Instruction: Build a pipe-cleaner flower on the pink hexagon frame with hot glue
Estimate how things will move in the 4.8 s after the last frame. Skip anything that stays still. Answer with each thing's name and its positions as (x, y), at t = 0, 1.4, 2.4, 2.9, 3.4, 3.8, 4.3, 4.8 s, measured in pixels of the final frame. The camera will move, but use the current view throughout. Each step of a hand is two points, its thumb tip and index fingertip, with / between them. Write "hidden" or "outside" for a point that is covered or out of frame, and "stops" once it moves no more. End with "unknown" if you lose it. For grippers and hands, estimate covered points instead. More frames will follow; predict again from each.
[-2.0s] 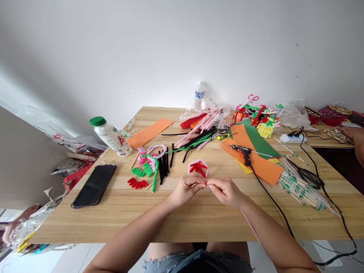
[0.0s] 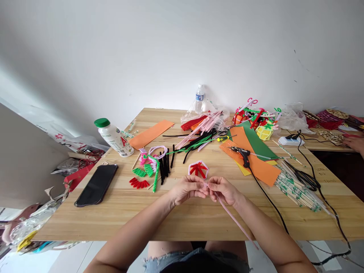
pink pipe cleaner: (227, 211) (225, 212) (230, 210) (228, 209) (224, 210) (225, 208) (229, 207) (224, 202)

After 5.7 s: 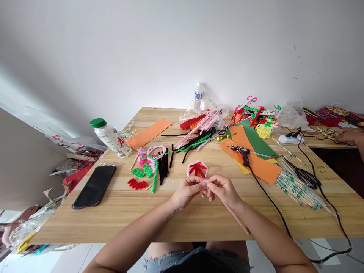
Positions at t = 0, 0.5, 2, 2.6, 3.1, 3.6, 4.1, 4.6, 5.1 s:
pink pipe cleaner: (226, 206) (226, 205) (224, 211) (226, 213) (226, 207) (226, 204) (205, 186) (220, 202) (217, 206)
left hand: (206, 183)/(206, 185) (206, 182)/(203, 186) (205, 181)/(202, 184) (205, 181)/(203, 183) (201, 177)/(202, 177) (199, 176)/(198, 174) (208, 191)/(202, 191) (204, 182)/(201, 185) (204, 181)/(202, 184)

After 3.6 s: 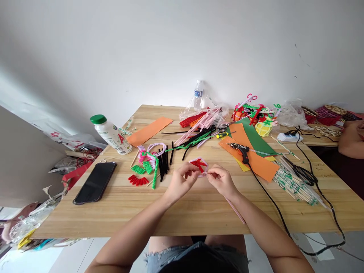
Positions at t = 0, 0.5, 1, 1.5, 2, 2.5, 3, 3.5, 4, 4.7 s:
pink pipe cleaner: (226, 199) (205, 182) (220, 197) (216, 201) (222, 195) (221, 195) (203, 168) (197, 159) stops
left hand: (199, 172)/(198, 170) (208, 186)/(202, 187) (204, 177)/(201, 181) (204, 177)/(202, 180) (206, 179)/(200, 182) (204, 175)/(201, 179) (191, 165)/(192, 156) (193, 168)/(199, 161) (195, 166)/(198, 162) (195, 164)/(197, 164)
right hand: (206, 173)/(207, 178) (205, 183)/(206, 187) (205, 181)/(204, 183) (204, 177)/(203, 180) (203, 181)/(202, 183) (204, 177)/(202, 179) (204, 167)/(204, 171) (201, 164)/(199, 167) (201, 163)/(197, 164) (200, 163)/(198, 167)

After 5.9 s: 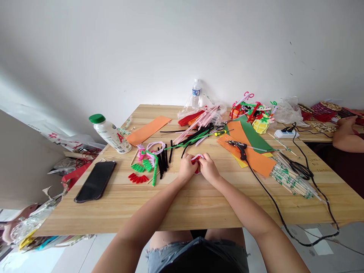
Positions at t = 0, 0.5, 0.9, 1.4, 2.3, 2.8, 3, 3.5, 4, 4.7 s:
twisted green pipe-cleaner stem: (155, 171) (155, 171) (154, 159) (155, 160) (167, 168) stops
left hand: (195, 162)/(196, 160) (182, 163)/(184, 159) (157, 171)/(157, 171) (155, 170)/(156, 171) (195, 177)/(201, 174) (199, 176)/(201, 174) (198, 173)/(199, 173) (202, 174)/(199, 176) (202, 180)/(204, 178) (198, 173)/(201, 170)

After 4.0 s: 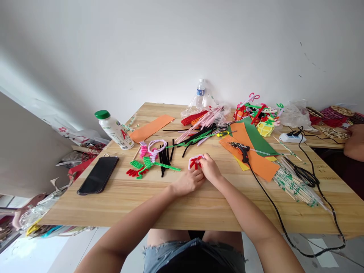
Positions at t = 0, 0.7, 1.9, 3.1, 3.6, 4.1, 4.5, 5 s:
left hand: (201, 180)/(204, 179) (198, 173)/(202, 171) (197, 170)/(200, 168) stops

